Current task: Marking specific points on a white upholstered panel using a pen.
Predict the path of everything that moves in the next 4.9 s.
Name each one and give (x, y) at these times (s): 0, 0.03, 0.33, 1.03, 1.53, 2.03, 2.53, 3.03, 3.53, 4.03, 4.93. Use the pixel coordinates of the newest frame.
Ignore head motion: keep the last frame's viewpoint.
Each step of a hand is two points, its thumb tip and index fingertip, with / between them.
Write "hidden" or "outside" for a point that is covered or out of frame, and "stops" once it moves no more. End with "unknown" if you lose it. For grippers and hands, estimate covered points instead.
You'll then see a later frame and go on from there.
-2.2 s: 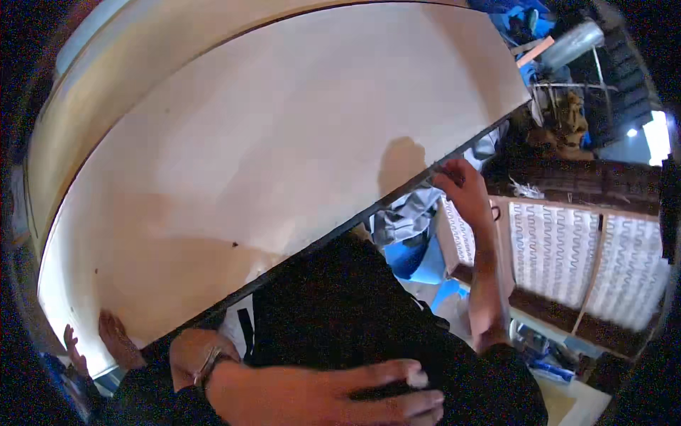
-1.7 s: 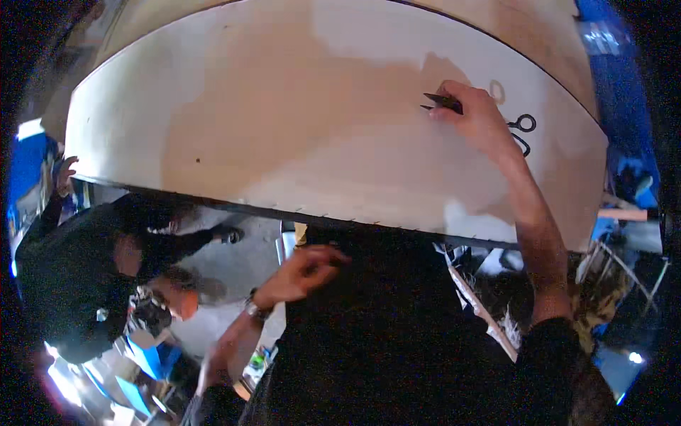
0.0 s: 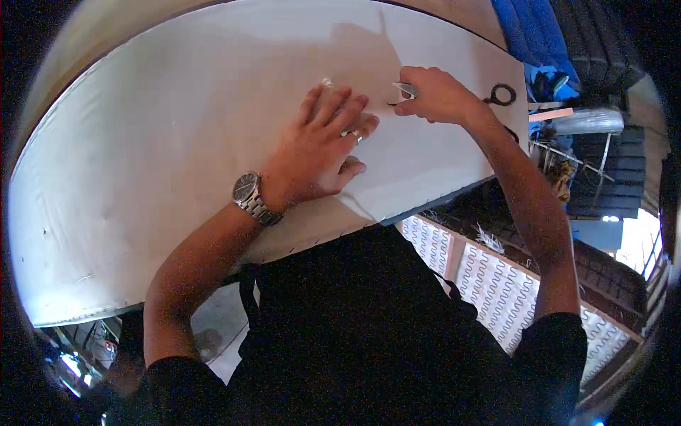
black metal scissors: (452, 101) (452, 103) (439, 128) (427, 140) (433, 110) (393, 28) (366, 8) (386, 6) (352, 40) (398, 56) (407, 89)
left hand: (356, 166)/(376, 120) (356, 166)/(376, 121) (357, 167)/(377, 121) (354, 169)/(371, 127) (339, 161)/(359, 120) (305, 127)/(311, 82) (294, 118)/(298, 77) (329, 65)/(335, 59) (332, 66)/(333, 56) (324, 63)/(331, 59) (325, 68)/(346, 60)
right hand: (400, 111)/(405, 90) (400, 113)/(405, 93) (392, 110)/(407, 104) (391, 107)/(400, 107) (379, 102)/(386, 93) (359, 52)/(349, 46) (344, 47)/(340, 51) (361, 36)/(349, 29) (366, 38)/(350, 41) (352, 71)/(348, 58) (345, 71)/(351, 67)

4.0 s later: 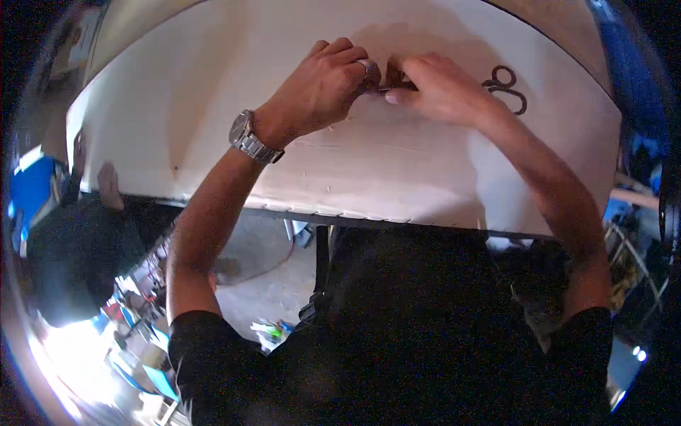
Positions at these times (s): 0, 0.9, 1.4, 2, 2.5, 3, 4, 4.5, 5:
black metal scissors: (455, 89) (456, 133) (534, 217) (569, 146) (569, 146) (582, 147) (575, 172) (539, 193) (555, 185)
left hand: (360, 84)/(369, 81) (362, 90)/(383, 85) (356, 95)/(359, 77) (508, 175)/(524, 139) (510, 178)/(524, 142) (512, 178)/(527, 142) (505, 182)/(528, 147) (508, 181)/(527, 147) (509, 175)/(526, 144)
right hand: (395, 98)/(397, 81) (386, 96)/(398, 92) (539, 186)/(537, 183) (534, 131)/(541, 122) (535, 129)/(542, 120) (535, 126)/(535, 108) (535, 135)/(550, 133) (533, 135)/(544, 144) (538, 131)/(548, 136)

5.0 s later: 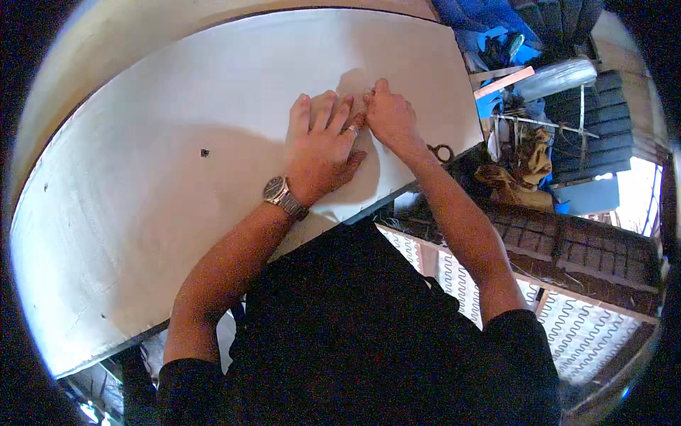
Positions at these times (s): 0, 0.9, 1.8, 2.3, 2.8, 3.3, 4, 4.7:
black metal scissors: (409, 130) (385, 54) (380, 42) (371, 47) (407, 100) (404, 125) (398, 128) (389, 133)
left hand: (358, 154)/(358, 118) (349, 150)/(350, 114) (338, 100)/(344, 94) (337, 103)/(344, 95) (350, 92)/(354, 84) (347, 94)/(355, 91) (343, 92)/(349, 91) (350, 87)/(356, 85)
right hand: (366, 98)/(379, 95) (358, 88)/(355, 83) (362, 68)/(347, 61) (356, 82)/(339, 81) (376, 103)/(382, 91) (359, 110)/(373, 99) (350, 107)/(361, 100) (348, 106)/(365, 98)

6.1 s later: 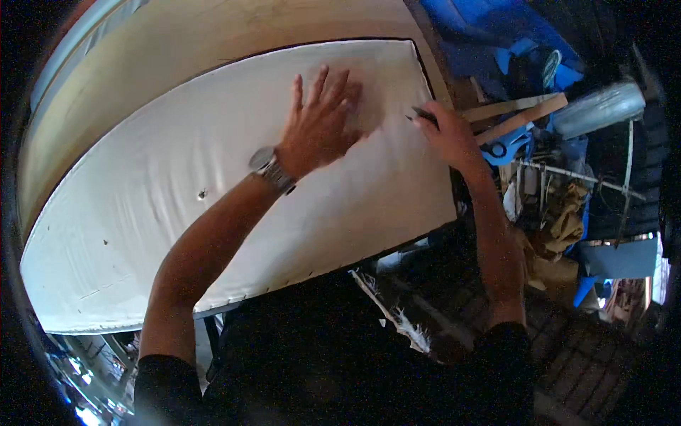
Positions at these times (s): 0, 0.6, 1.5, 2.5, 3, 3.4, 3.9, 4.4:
black metal scissors: (455, 132) (435, 84) (424, 72) (439, 86) (434, 78) (447, 67) (452, 74) (449, 75)
left hand: (361, 132)/(357, 85) (384, 139)/(391, 96) (388, 170)/(400, 129) (397, 139)/(404, 99) (397, 145)/(400, 102) (396, 145)/(405, 104) (399, 143)/(400, 105) (397, 139)/(401, 105)
right hand: (415, 120)/(422, 113) (388, 86)/(397, 76) (385, 72)/(398, 61) (431, 68)/(425, 81) (396, 81)/(403, 71) (394, 75)/(396, 57) (400, 81)/(396, 59) (404, 81)/(412, 73)

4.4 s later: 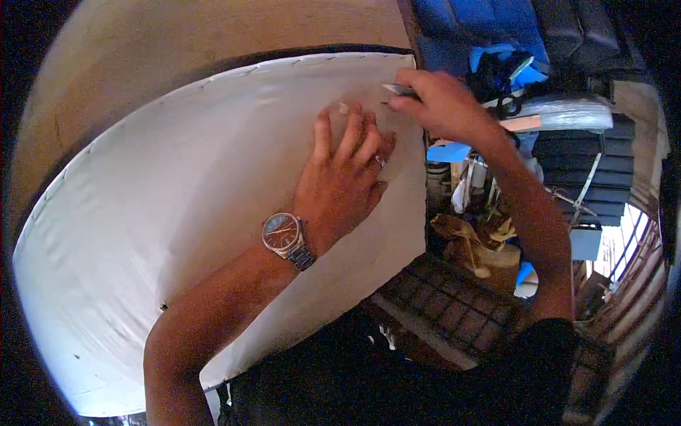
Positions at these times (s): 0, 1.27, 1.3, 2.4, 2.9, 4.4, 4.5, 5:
black metal scissors: (452, 106) (379, 172) (381, 171) (420, 107) (409, 94) (404, 83) (405, 81) (412, 99)
left hand: (380, 184)/(390, 140) (309, 48)/(320, 44) (310, 48)/(322, 44) (324, 121)/(344, 92) (313, 128)/(338, 89) (329, 97)/(352, 87) (331, 96)/(355, 85) (336, 90)/(355, 87)
right hand: (393, 104)/(401, 89) (376, 96)/(391, 107) (375, 95)/(395, 104) (369, 104)/(366, 78) (380, 86)/(369, 78) (365, 93)/(363, 76) (362, 102)/(354, 81) (361, 109)/(361, 100)

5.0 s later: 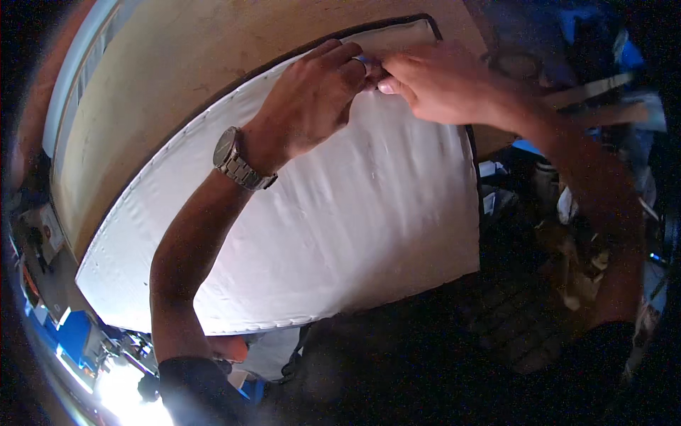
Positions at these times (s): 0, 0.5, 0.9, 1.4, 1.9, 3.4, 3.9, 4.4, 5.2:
black metal scissors: (458, 77) (453, 128) (433, 125) (432, 134) (458, 122) (484, 113) (464, 101) (435, 85) (428, 76)
left hand: (348, 84)/(368, 76) (366, 86)/(368, 80) (362, 76)/(367, 71) (362, 77)/(373, 77) (362, 71)/(367, 67) (335, 153)/(350, 136) (349, 129)/(367, 116) (355, 117)/(368, 93) (352, 178)/(361, 163)
right hand: (394, 98)/(396, 87) (391, 111)/(413, 90) (371, 89)/(387, 79) (377, 91)/(390, 85) (428, 106)/(442, 92) (437, 95)/(452, 72) (411, 116)/(406, 79) (406, 107)/(385, 95) (396, 101)/(378, 85)

